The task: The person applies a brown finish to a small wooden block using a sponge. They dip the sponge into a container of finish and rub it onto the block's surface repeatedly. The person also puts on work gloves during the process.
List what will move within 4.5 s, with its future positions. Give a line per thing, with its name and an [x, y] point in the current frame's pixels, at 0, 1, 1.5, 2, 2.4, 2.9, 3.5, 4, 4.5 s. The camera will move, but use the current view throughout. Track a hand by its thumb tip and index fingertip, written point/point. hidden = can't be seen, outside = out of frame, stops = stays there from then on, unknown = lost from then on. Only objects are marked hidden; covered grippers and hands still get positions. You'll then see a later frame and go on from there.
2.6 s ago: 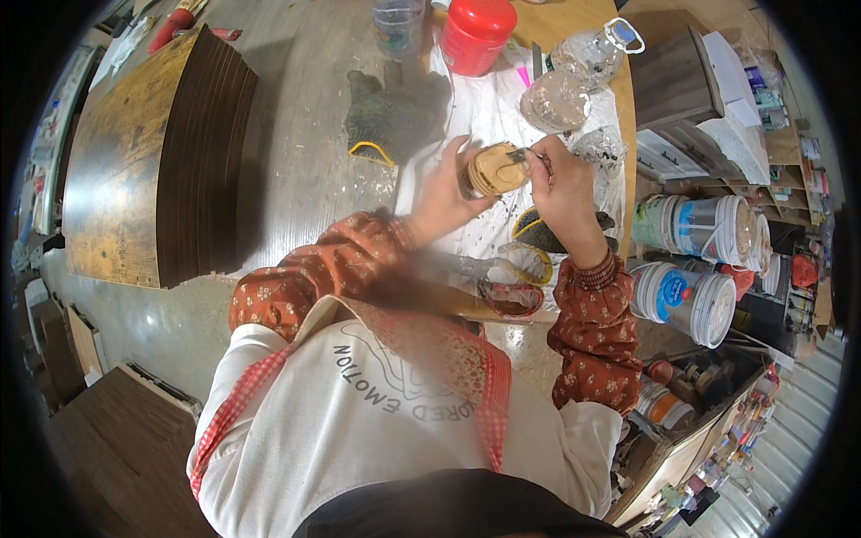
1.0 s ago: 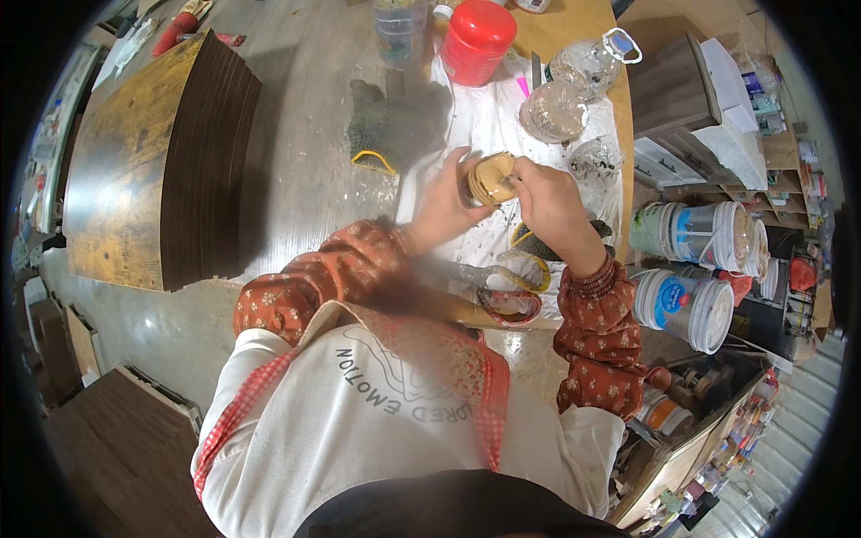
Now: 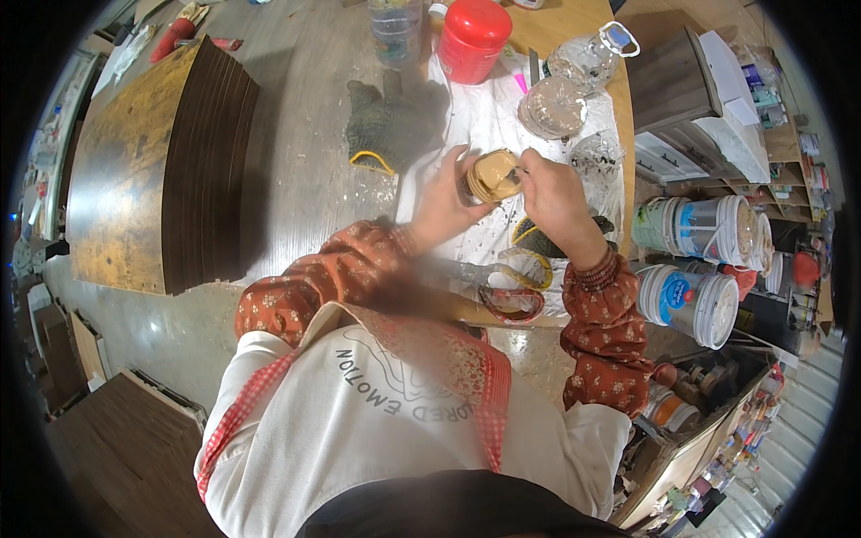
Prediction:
left hand: [499, 205]/[464, 144] [494, 205]/[466, 147] [499, 203]/[465, 143] [498, 203]/[467, 146] [500, 202]/[471, 145] [504, 199]/[484, 153] [500, 205]/[482, 156] [499, 202]/[465, 145] [497, 204]/[467, 149]
right hand: [516, 167]/[524, 165] [523, 164]/[527, 162] [520, 167]/[524, 167] [524, 161]/[529, 163] [525, 163]/[528, 164] [542, 166]/[541, 164] [534, 178]/[541, 185] [510, 166]/[518, 173] [521, 164]/[523, 161]

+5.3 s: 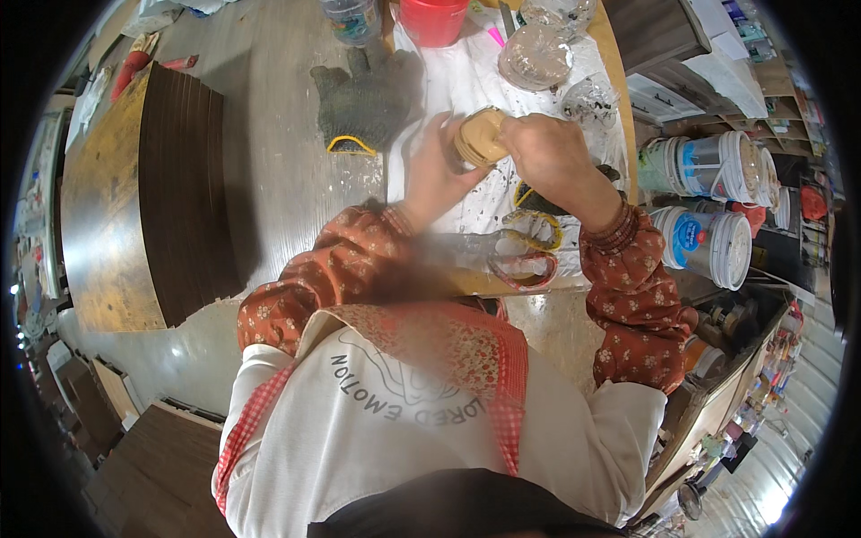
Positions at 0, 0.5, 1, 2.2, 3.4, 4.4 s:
small metal stirring blade: [499, 139] [497, 132] [498, 125] [498, 134] [501, 121] [497, 126]

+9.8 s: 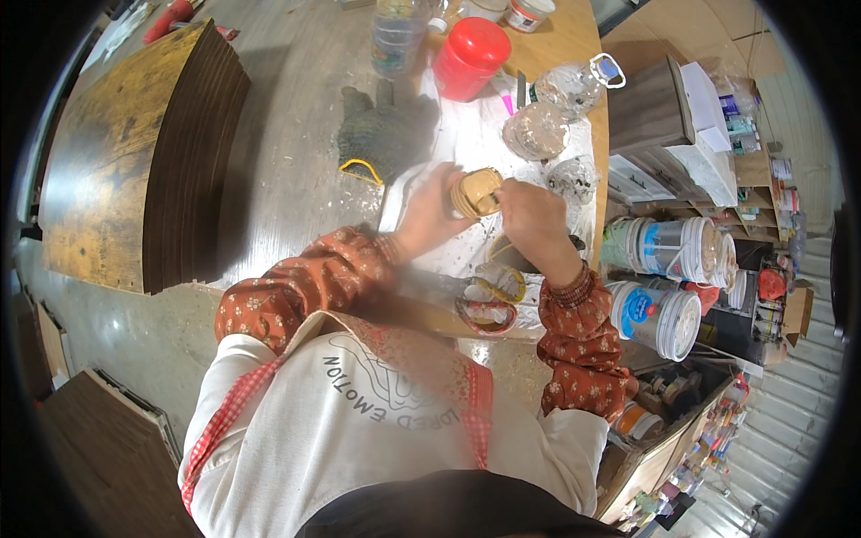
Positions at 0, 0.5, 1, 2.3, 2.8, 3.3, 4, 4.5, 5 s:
small metal stirring blade: [494, 196] [491, 194] [494, 188] [493, 192] [499, 195] [499, 198] [517, 196] [489, 201] [501, 193]
dark work glove with yellow cuff: [371, 136] [371, 136] [371, 136] [371, 136] [371, 136] [356, 139] [251, 115] [293, 143] [269, 127]
left hand: [475, 219]/[453, 165] [479, 219]/[455, 162] [479, 219]/[451, 161] [477, 217]/[449, 159] [472, 222]/[453, 164] [354, 168]/[347, 129] [249, 97]/[254, 82] [257, 150]/[256, 132] [231, 120]/[238, 118]
right hand: [496, 192]/[505, 199] [500, 190]/[504, 197] [501, 187]/[509, 191] [496, 191]/[506, 197] [499, 197]/[511, 205] [503, 196]/[512, 207] [527, 198]/[534, 212] [496, 203]/[502, 209] [509, 202]/[513, 210]

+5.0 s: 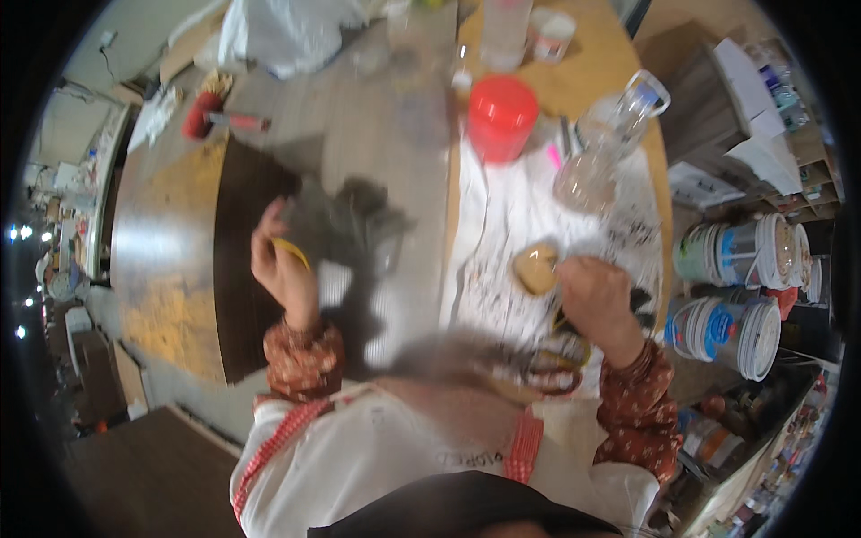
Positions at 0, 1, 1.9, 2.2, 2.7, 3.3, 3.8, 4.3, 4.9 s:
small metal stirring blade: [554, 265] [586, 238] [580, 245] hidden hidden hidden hidden hidden hidden
left hand: [279, 229]/[285, 227] [319, 441]/[313, 435] [347, 428]/[347, 422] [332, 441]/[333, 435] [375, 412]/[384, 403] [446, 447]/[460, 436] [412, 399]/[415, 390] [487, 374]/[486, 365] [509, 425]/[505, 426]
right hand: [563, 273]/[567, 281] [586, 225]/[602, 234] [588, 246]/[609, 253] [583, 412]/[588, 403] [437, 533]/[438, 527] [443, 512]/[443, 506] [487, 495]/[485, 491] [576, 443]/[577, 444] [663, 309]/[661, 309]

